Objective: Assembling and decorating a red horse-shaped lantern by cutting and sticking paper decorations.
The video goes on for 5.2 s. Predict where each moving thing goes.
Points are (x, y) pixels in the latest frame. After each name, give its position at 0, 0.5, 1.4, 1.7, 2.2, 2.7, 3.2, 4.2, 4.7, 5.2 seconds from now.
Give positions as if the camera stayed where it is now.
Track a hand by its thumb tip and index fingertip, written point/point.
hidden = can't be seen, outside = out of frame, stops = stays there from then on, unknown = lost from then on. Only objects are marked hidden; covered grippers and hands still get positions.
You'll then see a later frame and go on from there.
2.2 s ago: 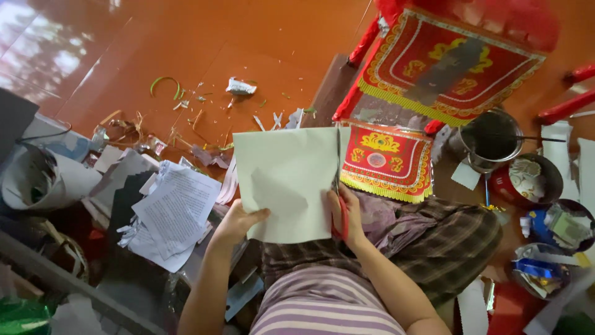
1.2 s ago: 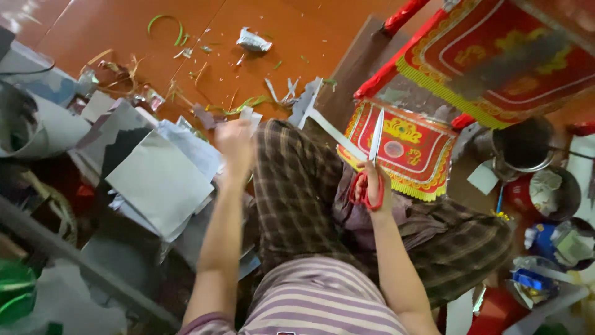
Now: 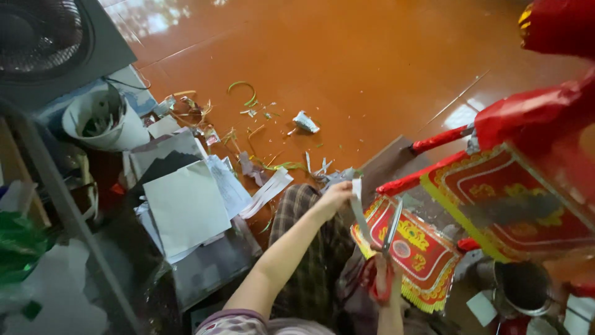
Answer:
red-handled scissors: (384, 255) (349, 271) (350, 272) (354, 269) (397, 262) (378, 265) (319, 261) (317, 263) (318, 263) (318, 273)
white paper strip with fringes: (360, 212) (308, 222) (333, 234) (337, 242) (354, 265) (307, 207) (304, 189) (310, 200) (307, 191) (306, 215)
left hand: (352, 195)/(358, 185) (321, 195)/(327, 190) (341, 235)/(333, 235) (345, 239)/(337, 243) (341, 272)/(346, 267) (317, 207)/(323, 201) (308, 176)/(316, 175) (307, 187)/(318, 188) (306, 182)/(318, 183) (302, 171)/(313, 173)
right hand: (380, 254)/(371, 248) (346, 287)/(337, 267) (369, 285)/(327, 273) (372, 276)/(336, 275) (370, 268)/(387, 252) (366, 267)/(363, 257) (308, 269)/(311, 259) (306, 263)/(308, 260) (307, 267)/(310, 263) (305, 273)/(311, 266)

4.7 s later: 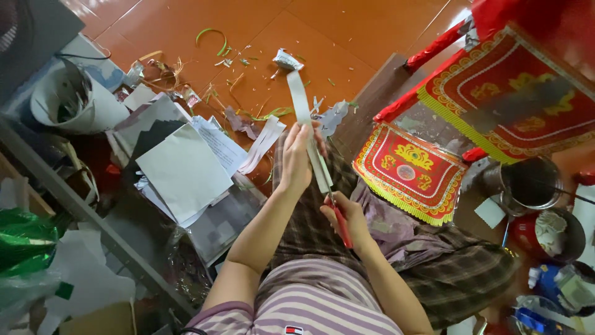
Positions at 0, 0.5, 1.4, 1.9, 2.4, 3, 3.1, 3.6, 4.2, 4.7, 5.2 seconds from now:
red-handled scissors: (334, 205) (335, 214) (342, 209) (345, 198) (363, 195) (378, 189) (378, 186) (351, 204) (343, 196) (346, 202) (346, 201)
white paper strip with fringes: (307, 130) (310, 155) (332, 172) (337, 183) (346, 174) (356, 175) (356, 175) (326, 98) (330, 126) stops
left hand: (305, 124)/(317, 123) (298, 113)/(310, 114) (323, 130)/(326, 129) (343, 154)/(340, 157) (338, 182)/(342, 178) (345, 192)/(350, 197) (346, 188)/(351, 193) (323, 102)/(334, 104) (328, 114)/(338, 119) (322, 102)/(334, 111) (328, 105)/(340, 115)
right hand: (323, 210)/(326, 206) (322, 217)/(327, 209) (325, 204)/(329, 200) (337, 199)/(335, 196) (351, 196)/(352, 189) (364, 187)/(367, 182) (362, 186)/(366, 178) (340, 212)/(336, 197) (330, 203)/(332, 191) (330, 204)/(337, 201) (331, 205)/(340, 198)

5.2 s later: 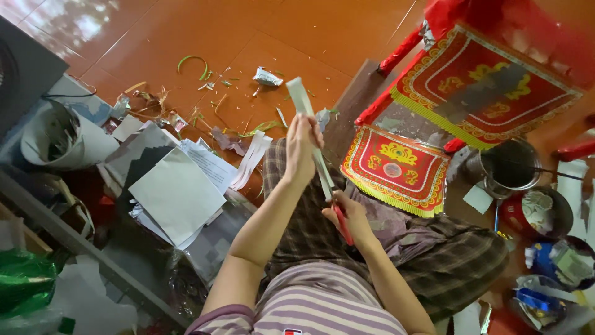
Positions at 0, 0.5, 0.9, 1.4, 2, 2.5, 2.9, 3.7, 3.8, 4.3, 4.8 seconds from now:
red-handled scissors: (336, 205) (338, 209) (344, 215) (344, 207) (386, 229) (485, 222) (489, 221) (491, 230) stops
white paper strip with fringes: (310, 132) (325, 163) (330, 166) (344, 189) (343, 167) (347, 179) (358, 172) (355, 187) (356, 182) (362, 166) (410, 171)
left hand: (303, 116)/(316, 124) (308, 124)/(323, 134) (321, 131)/(320, 131) (338, 152)/(338, 152) (342, 143)/(341, 137) (361, 164)/(361, 160) (368, 162)/(367, 158) (368, 179)/(373, 175) (369, 180)/(373, 178) (297, 119)/(304, 120) (299, 155)/(303, 146)
right hand: (322, 212)/(330, 204) (322, 206)/(329, 199) (329, 207)/(334, 204) (332, 198)/(340, 204) (386, 230)/(387, 212) (483, 220)/(485, 221) (489, 233)/(489, 225) (373, 198)/(382, 197) (366, 176)/(377, 174) (388, 158)/(391, 155) (437, 133)/(428, 131)

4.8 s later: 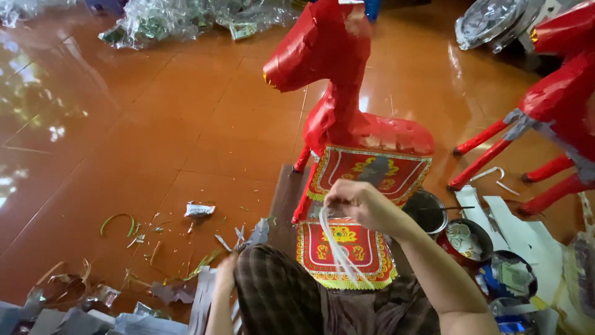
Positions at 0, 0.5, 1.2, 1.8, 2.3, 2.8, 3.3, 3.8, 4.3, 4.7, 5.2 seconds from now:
white paper strip with fringes: (333, 242) (293, 230) (322, 135) (314, 120) (318, 116) (284, 138) stops
small decorative sticker: hidden hidden hidden hidden hidden hidden hidden hidden hidden (465, 243) (424, 210)
left hand: (237, 265)/(237, 254) (268, 220)/(266, 219) (270, 159)/(257, 129) (321, 75)/(296, 33) (323, 72)/(299, 31) (284, 172)/(267, 167) (271, 245)/(273, 242) (280, 250)/(281, 245) (285, 250)/(284, 245) (287, 248)/(286, 244) (287, 245)/(287, 240)
right hand: (330, 209)/(324, 211) (319, 199)/(314, 199) (323, 87)/(335, 89) (321, 74)/(344, 49) (329, 72)/(352, 40) (421, 235)/(424, 231) (485, 282)/(483, 284) (450, 235)/(462, 238) (459, 242)/(462, 245) (462, 249)/(463, 250) (431, 210)/(426, 210)

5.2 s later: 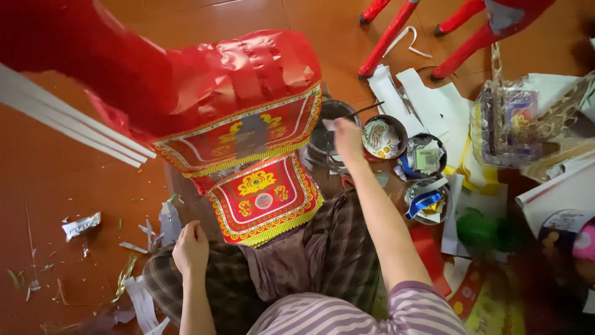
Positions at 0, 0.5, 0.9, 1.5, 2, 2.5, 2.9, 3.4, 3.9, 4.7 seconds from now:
small decorative sticker: (330, 125) (308, 149) (267, 182) (170, 189) (33, 24) (61, 38) hidden hidden hidden hidden
left hand: (197, 229)/(196, 223) (196, 232)/(197, 227) (249, 202)/(234, 188) (169, 196)/(162, 198) (67, 35)/outside (51, 35)/outside (21, 190)/outside outside (141, 317)/(121, 323) (152, 287)/(131, 287)
right hand: (336, 123)/(333, 123) (311, 145)/(308, 146) (277, 179)/(266, 164) (184, 188)/(182, 177) (40, 19)/(64, 12) (81, 2)/outside (249, 95)/(247, 72) (310, 148)/(316, 144) (341, 137)/(337, 134) (303, 147)/(298, 148)

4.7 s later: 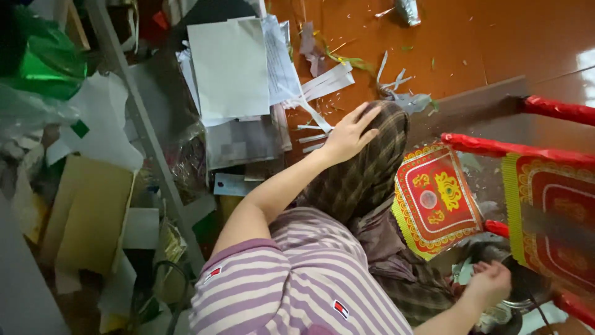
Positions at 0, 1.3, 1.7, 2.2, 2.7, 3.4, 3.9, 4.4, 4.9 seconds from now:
left hand: (376, 131)/(377, 110) (448, 223)/(465, 229) (423, 214)/(443, 210) (435, 250)/(432, 256) (391, 321)/(408, 334) (394, 323)/outside (394, 324)/outside (428, 311)/(423, 299) (434, 314)/(428, 305)
right hand: (496, 270)/(492, 263) (455, 202)/(472, 185) (506, 254)/(484, 224) outside outside outside outside outside outside

